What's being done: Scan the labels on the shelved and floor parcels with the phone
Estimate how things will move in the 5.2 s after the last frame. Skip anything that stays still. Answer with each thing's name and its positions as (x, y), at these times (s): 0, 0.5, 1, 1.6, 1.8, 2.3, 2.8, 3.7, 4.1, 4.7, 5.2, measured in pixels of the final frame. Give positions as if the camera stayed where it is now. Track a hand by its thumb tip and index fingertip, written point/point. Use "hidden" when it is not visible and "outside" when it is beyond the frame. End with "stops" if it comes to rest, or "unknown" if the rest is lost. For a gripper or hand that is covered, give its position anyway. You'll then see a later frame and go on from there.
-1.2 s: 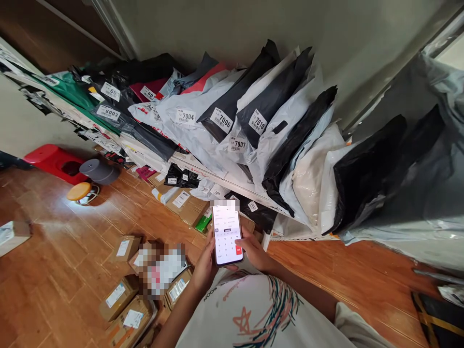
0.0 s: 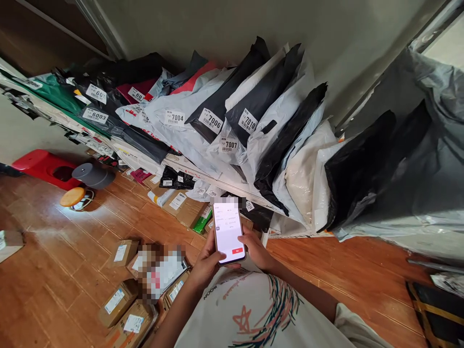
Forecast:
smartphone: (228, 231) (227, 229) (218, 229) (217, 274) (229, 306) outside outside outside outside outside outside
left hand: (226, 257)/(217, 220) (217, 247)/(219, 218) (207, 238)/(216, 219) (204, 293)/(211, 256) (216, 334)/(218, 283) outside outside outside outside outside outside
right hand: (237, 237)/(229, 230) (231, 241)/(228, 228) (223, 228)/(219, 220) (222, 275)/(220, 262) (232, 314)/(229, 294) outside outside outside outside outside outside

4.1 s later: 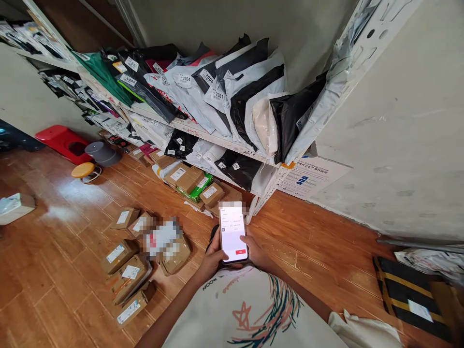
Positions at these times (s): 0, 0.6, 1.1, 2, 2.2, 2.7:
smartphone: (233, 233) (227, 241) (198, 241) outside outside outside
left hand: (227, 260)/(221, 224) (217, 266)/(217, 230) (185, 266)/(195, 245) outside unknown
right hand: (239, 237)/(233, 229) (229, 251)/(226, 238) (203, 238)/(189, 235) outside outside outside

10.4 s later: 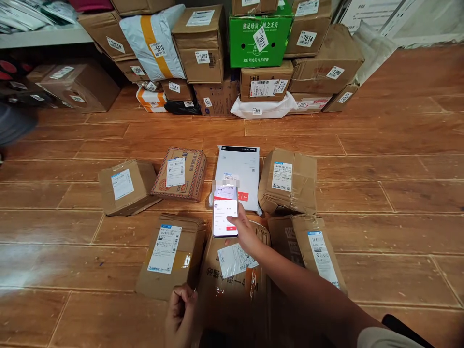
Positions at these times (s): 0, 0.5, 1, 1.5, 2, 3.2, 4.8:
smartphone: (225, 209) (225, 209) (226, 209) (225, 211) (226, 211) (222, 215) (210, 241)
left hand: (193, 291)/(188, 307) (198, 293)/(191, 306) (198, 294)/(192, 308) (198, 295)/(193, 308) (199, 297)/(193, 308) (199, 296)/(193, 309) (203, 296)/(199, 307)
right hand: (227, 219)/(228, 201) (220, 233)/(228, 205) (219, 232)/(229, 203) (230, 226)/(229, 201) (218, 237)/(229, 206) (222, 233)/(225, 208) (212, 270)/(211, 233)

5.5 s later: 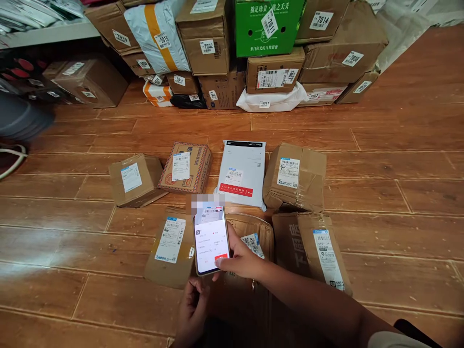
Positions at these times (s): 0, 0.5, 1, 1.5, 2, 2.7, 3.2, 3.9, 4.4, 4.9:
smartphone: (211, 237) (202, 242) (187, 238) (174, 197) (158, 189) (156, 189) (156, 203) (193, 214) (211, 183) (203, 211)
right hand: (212, 266)/(212, 228) (204, 263)/(204, 227) (187, 253)/(197, 220) (177, 191)/(179, 187) (161, 181)/(163, 179) (152, 204)/(164, 177) (148, 231)/(165, 189) (190, 235)/(199, 198) (211, 223)/(214, 171) (204, 235)/(207, 196)

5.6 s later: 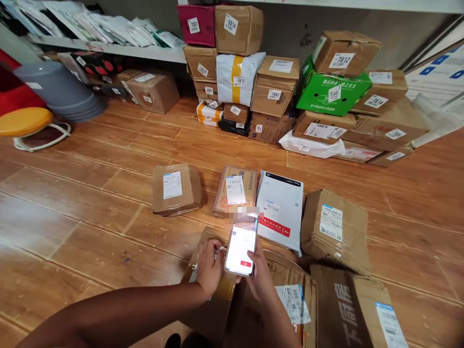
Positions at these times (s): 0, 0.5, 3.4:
smartphone: (241, 244) (236, 223) (224, 282)
left hand: (220, 249)/(221, 250) (221, 251)/(222, 250) (191, 195)/(162, 191)
right hand: (246, 251)/(251, 230) (246, 219)/(240, 208) (232, 301)/(228, 260)

